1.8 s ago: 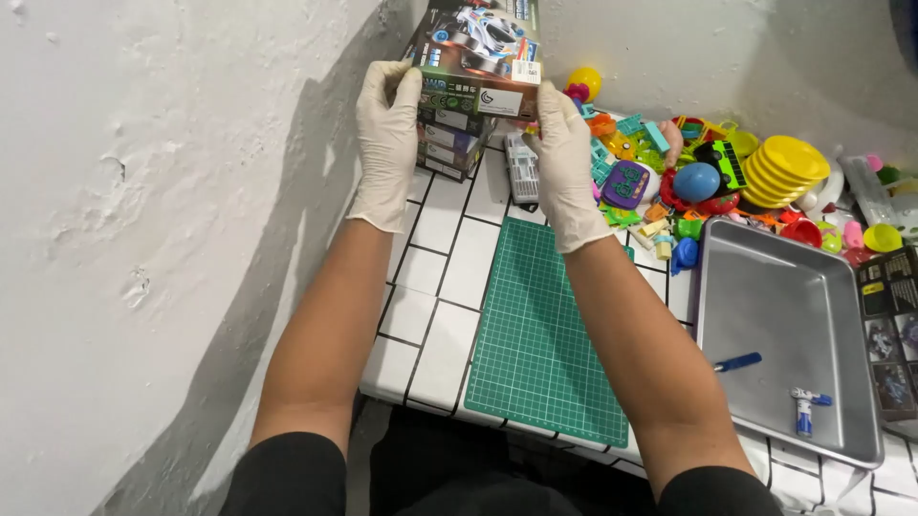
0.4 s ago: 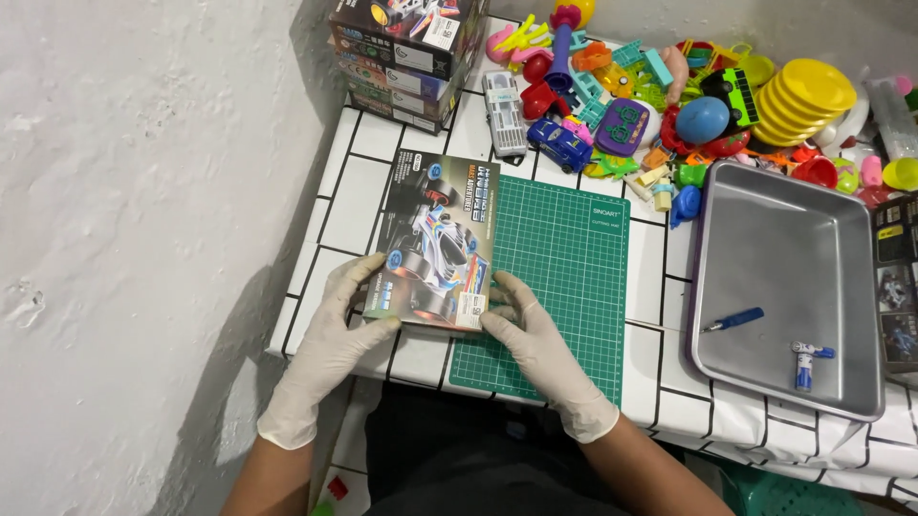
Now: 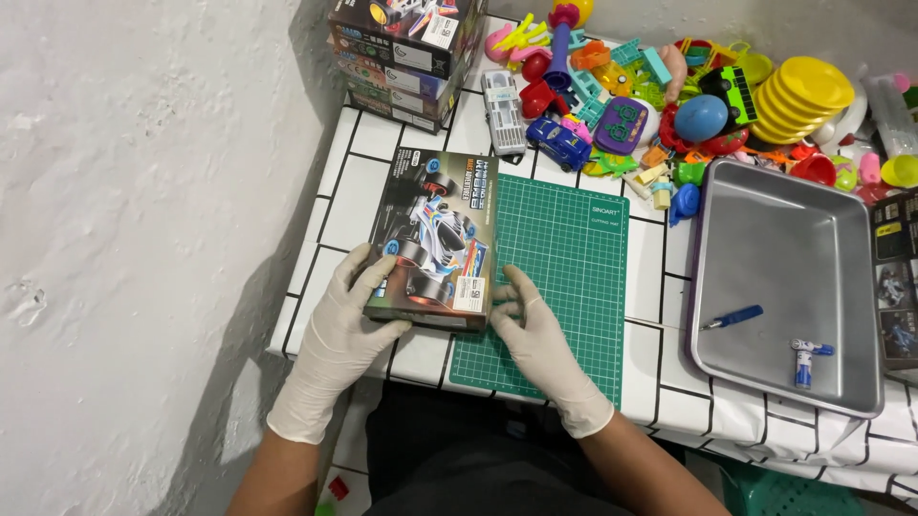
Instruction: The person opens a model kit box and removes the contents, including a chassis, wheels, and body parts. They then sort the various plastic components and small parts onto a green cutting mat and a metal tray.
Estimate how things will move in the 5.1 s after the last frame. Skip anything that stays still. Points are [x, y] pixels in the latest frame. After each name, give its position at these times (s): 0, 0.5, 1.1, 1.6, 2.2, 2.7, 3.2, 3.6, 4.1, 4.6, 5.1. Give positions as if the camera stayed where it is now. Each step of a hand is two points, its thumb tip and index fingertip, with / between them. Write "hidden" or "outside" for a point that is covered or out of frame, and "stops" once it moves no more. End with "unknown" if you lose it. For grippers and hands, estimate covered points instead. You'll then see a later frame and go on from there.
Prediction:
printed kit box lid: [435, 236] [398, 204] [386, 222] [428, 233] [428, 233] [428, 233] [428, 233] [428, 233] [428, 233] [428, 233] [432, 242]
grey cardboard box base: hidden [453, 256] [693, 244] [812, 234] [814, 234] [796, 234] [810, 237] [813, 230] [812, 192] outside [742, 257]
black plastic chassis: hidden hidden [644, 219] [775, 219] [782, 220] [768, 225] [738, 222] [733, 224] [725, 222] stops
sticker sheet with white back: hidden [421, 284] [658, 279] [775, 271] [788, 276] [774, 275] [789, 260] [784, 261] [756, 253] stops
blue car body shell: hidden [461, 241] [705, 241] [838, 234] [841, 231] [813, 229] [767, 241] [762, 246] hidden hidden hidden
small blue rectangular part: hidden [469, 291] [715, 297] [823, 281] [748, 290] [735, 295] [739, 302] [736, 302] [712, 298] stops
left hand: [407, 326]/[391, 256] [386, 300]/[338, 239] [374, 302]/[358, 282] [382, 323]/[366, 317] [419, 324]/[416, 299] [427, 326]/[422, 305] [425, 329]/[422, 307] [425, 327]/[422, 307] [429, 328]/[425, 306] [433, 336]/[434, 321] [428, 335]/[431, 334]
right hand: [494, 320]/[507, 269] [499, 282]/[491, 281] [788, 290]/[771, 263] [911, 268]/[909, 242] [902, 256]/[914, 234] [843, 232]/[868, 221] [780, 287]/[892, 265] [769, 297]/[844, 276] [785, 283]/[836, 248] [888, 307]/outside [819, 354]/[859, 305]

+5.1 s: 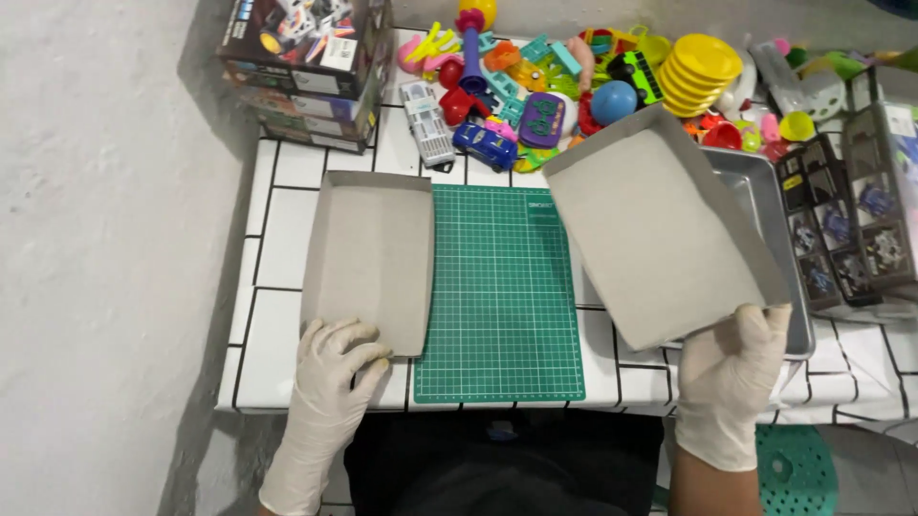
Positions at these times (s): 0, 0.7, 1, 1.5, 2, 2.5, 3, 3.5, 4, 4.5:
grey cardboard box base: [664, 229] [383, 258] [378, 253] [379, 245] [374, 238] [375, 236] [376, 236] [359, 252] stops
left hand: [383, 357]/[387, 355] [366, 358]/[341, 312] [362, 341]/[322, 281] [350, 328]/[309, 272] [339, 318]/[303, 270] [325, 316]/[303, 272] [313, 318]/[315, 283] [320, 341]/[304, 308] [337, 348]/[308, 310] [332, 352]/[307, 320]
right hand: [743, 310]/[771, 258] [430, 361]/[444, 333] [421, 342]/[433, 314] [426, 331]/[436, 308] [423, 324]/[429, 275] [422, 327]/[425, 274] [418, 337]/[418, 293] [410, 347]/[402, 317] [533, 340]/[555, 312] [561, 342]/[573, 319]

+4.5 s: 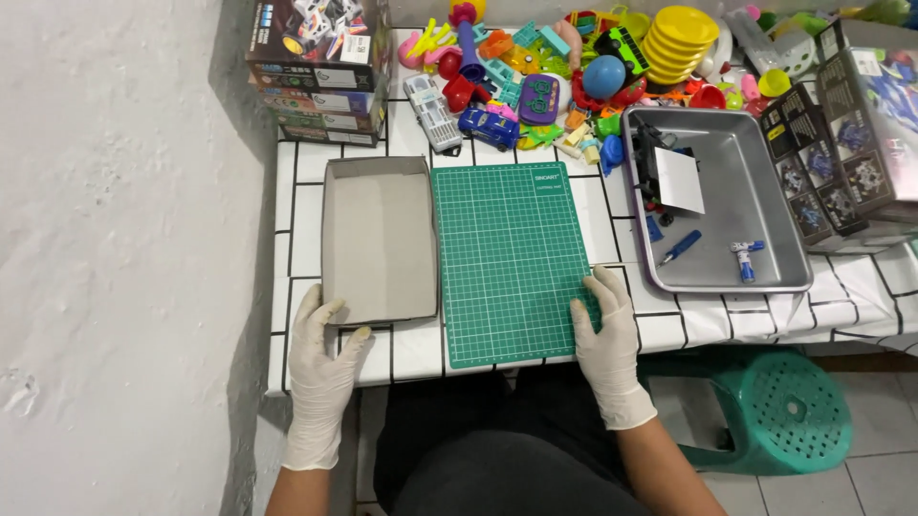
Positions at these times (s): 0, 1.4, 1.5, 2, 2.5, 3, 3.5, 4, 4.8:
black plastic chassis: [647, 165] [647, 165] [647, 165] [660, 159] [631, 192] [511, 247] [503, 253] stops
left hand: [368, 331]/[341, 303] [450, 317]/[436, 292] [444, 313]/[433, 291] [445, 309]/[424, 285] [594, 277]/[551, 218] [508, 263]/[501, 240] [517, 306]/[498, 240] [512, 299]/[497, 246] [511, 299]/[498, 252]
right hand: [578, 301]/[587, 279] [670, 203]/[676, 183] [658, 204]/[658, 187] [665, 188]/[666, 179] [648, 245]/[650, 228] [550, 302]/[563, 256] [522, 311]/[532, 247] stops

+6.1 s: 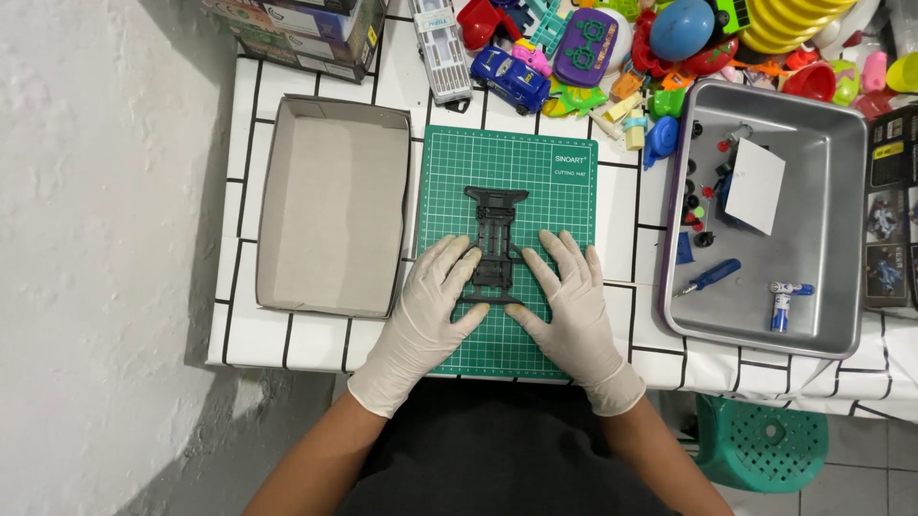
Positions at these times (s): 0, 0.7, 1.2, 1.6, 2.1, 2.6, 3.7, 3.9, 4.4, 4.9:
sticker sheet with white back: [755, 185] [755, 185] [755, 185] [755, 185] [755, 185] [755, 185] [771, 175] [824, 194] [815, 194] [815, 194]
blue car body shell: [726, 198] [726, 198] [726, 198] [726, 198] [726, 198] [726, 198] [726, 198] [726, 198] [726, 198] [754, 184]
right hand: [504, 311]/[522, 251] [505, 310]/[524, 251] [504, 310]/[523, 252] [504, 310]/[523, 252] [505, 310]/[522, 252] [502, 310]/[523, 251] [755, 208]/[755, 201] [861, 220]/[845, 208] [745, 227]/[765, 195] [755, 216]/[765, 205]

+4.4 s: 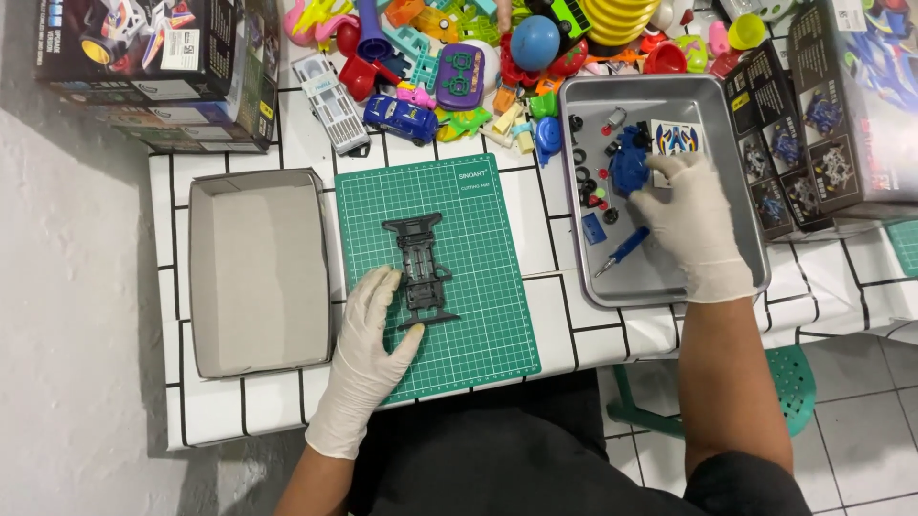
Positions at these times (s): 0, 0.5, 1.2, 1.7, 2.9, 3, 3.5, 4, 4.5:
blue car body shell: [628, 163] [638, 154] [607, 152] [641, 152] [667, 199] [666, 200] [656, 197] stops
small black wheel: [610, 216] [610, 216] [610, 216] [610, 216] [610, 216] [610, 216] [610, 216] [610, 209] [615, 195]
right hand: [636, 193]/[645, 161] [648, 182]/[653, 169] [640, 178]/[634, 177] [670, 186]/[661, 178] [669, 232]/[693, 207] [663, 232]/[695, 205] [612, 222]/[605, 207] [609, 211]/[604, 196] [608, 205]/[620, 184]

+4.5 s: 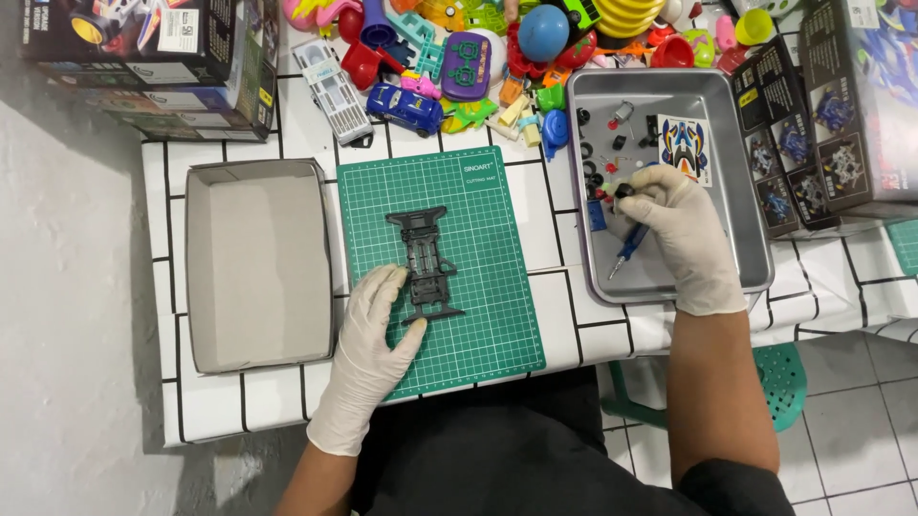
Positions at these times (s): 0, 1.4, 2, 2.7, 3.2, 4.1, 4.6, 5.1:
small black wheel: [624, 192] [493, 158] stops
small black wheel: [594, 179] hidden [597, 178] [509, 165] [496, 172] [496, 175] stops
right hand: [617, 202]/[629, 181] [554, 136]/[557, 122] [601, 185]/[594, 171] [515, 173]/[503, 160] [504, 176]/[493, 157] [501, 171]/[489, 164] [504, 171]/[489, 163] [655, 127]/[654, 120]

